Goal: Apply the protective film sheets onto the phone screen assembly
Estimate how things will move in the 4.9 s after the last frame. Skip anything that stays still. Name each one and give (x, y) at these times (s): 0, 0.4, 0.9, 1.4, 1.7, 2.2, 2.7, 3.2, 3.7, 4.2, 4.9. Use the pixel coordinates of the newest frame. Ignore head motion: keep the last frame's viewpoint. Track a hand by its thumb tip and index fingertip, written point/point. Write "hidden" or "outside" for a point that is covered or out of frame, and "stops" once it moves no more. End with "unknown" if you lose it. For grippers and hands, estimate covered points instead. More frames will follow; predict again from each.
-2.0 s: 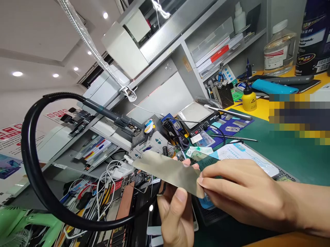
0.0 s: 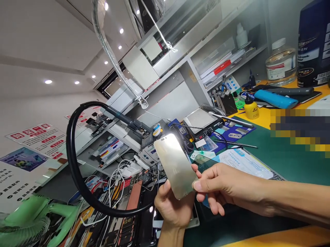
phone screen assembly: (175, 166) (175, 167) (172, 172) (188, 176) (193, 178) (194, 177) (192, 176) (190, 176) (189, 174) (167, 165) (172, 166)
left hand: (168, 178)/(185, 166) (162, 172)/(181, 160) (161, 177)/(182, 169) (177, 182)/(194, 179) (182, 179)/(199, 176) (182, 175)/(203, 175) (179, 173)/(203, 174) (179, 172)/(200, 170) (177, 171)/(196, 169) (158, 168)/(169, 156) (163, 167)/(174, 159)
right hand: (191, 187)/(200, 201) (192, 184)/(201, 199) (195, 193)/(203, 192) (195, 185)/(196, 169) (196, 171)/(201, 162) (197, 152)/(204, 156) (201, 136)/(205, 149) (197, 155)/(202, 162) (198, 145)/(207, 153) (201, 138)/(207, 147) (195, 150)/(206, 158)

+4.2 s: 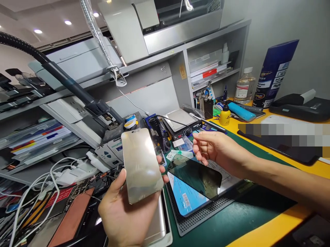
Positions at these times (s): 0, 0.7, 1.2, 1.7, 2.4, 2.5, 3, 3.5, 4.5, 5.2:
phone screen assembly: (142, 165) (150, 166) (156, 167) (166, 165) (163, 181) (162, 181) (170, 182) (168, 188) (181, 192) (183, 191)
left hand: (127, 169)/(146, 153) (135, 168)/(154, 156) (138, 173)/(155, 160) (148, 166)/(159, 165) (147, 178)/(164, 155) (144, 178)/(163, 155) (156, 186)/(175, 164) (151, 186)/(175, 168) (161, 195)/(191, 175) (162, 192)/(197, 180)
right hand: (190, 133)/(194, 144) (183, 146)/(191, 157) (181, 178)/(187, 187) (184, 183)/(192, 185) (181, 179)/(191, 185) (180, 175)/(189, 182) (181, 179)/(195, 181) (181, 162)/(191, 172) (188, 151)/(194, 167) (189, 148)/(197, 168)

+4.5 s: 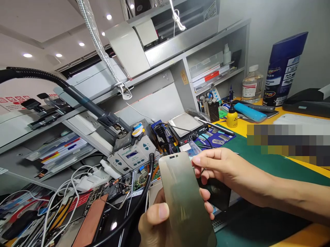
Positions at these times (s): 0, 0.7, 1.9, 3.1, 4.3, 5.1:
phone screen assembly: (186, 202) (188, 202) (192, 204) (196, 210) (204, 212) (197, 211)
left hand: (167, 206)/(196, 184) (168, 203)/(203, 189) (173, 204)/(211, 210) (175, 205)/(215, 213) (181, 198)/(219, 208) (175, 193)/(218, 209)
right hand: (191, 160)/(199, 176) (192, 158)/(202, 177) (195, 151)/(202, 163) (199, 149)/(187, 153) (195, 146)/(205, 161) (195, 162)/(191, 151)

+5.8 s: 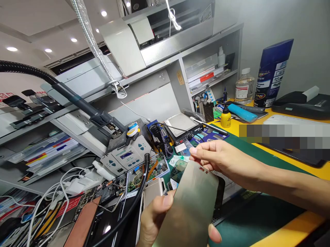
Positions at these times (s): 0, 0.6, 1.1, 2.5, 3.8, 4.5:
phone screen assembly: (191, 206) (172, 198) (179, 200) (175, 199) (171, 197) (171, 198)
left hand: (170, 192)/(206, 202) (154, 182)/(187, 184) (159, 185)/(195, 191) (154, 189)/(199, 199) (152, 190)/(194, 193) (151, 190)/(193, 193)
right hand: (188, 153)/(197, 165) (185, 174)/(185, 176) (183, 184)/(195, 187) (188, 144)/(193, 158) (186, 161)/(199, 170) (190, 167)/(193, 173)

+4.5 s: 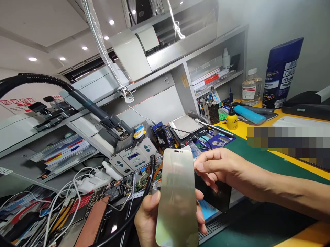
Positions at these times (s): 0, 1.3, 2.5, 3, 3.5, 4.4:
phone screen assembly: (177, 198) (172, 196) (170, 166) (166, 176) (176, 174) (172, 176)
left hand: (158, 190)/(199, 195) (156, 188)/(186, 184) (154, 174)/(178, 152) (138, 168)/(177, 163) (151, 167)/(191, 164) (149, 167)/(179, 159)
right hand: (195, 169)/(199, 175) (196, 170)/(200, 172) (192, 185)/(204, 203) (189, 211)/(200, 218) (180, 201)/(197, 230) (184, 188)/(198, 213)

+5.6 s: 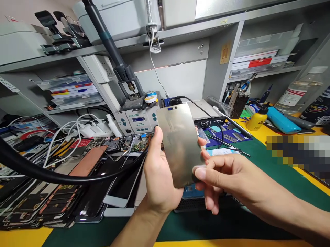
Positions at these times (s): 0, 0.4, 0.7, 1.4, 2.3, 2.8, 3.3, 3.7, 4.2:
phone screen assembly: (181, 145) (176, 143) (176, 145) (174, 148) (168, 149) (165, 147) (160, 143) (164, 142) (164, 143)
left hand: (157, 127)/(196, 130) (153, 126)/(191, 127) (151, 128)/(190, 130) (152, 130)/(181, 127) (144, 132)/(176, 130) (143, 132)/(172, 129) (146, 128)/(163, 121) (150, 128)/(169, 124) (150, 129)/(169, 123)
right hand: (194, 175)/(205, 191) (192, 194)/(199, 200) (184, 197)/(197, 210) (197, 169)/(199, 186) (192, 171)/(210, 192) (195, 173)/(216, 196) (240, 111)/(244, 128) (225, 140)/(228, 140) (228, 139)/(230, 138)

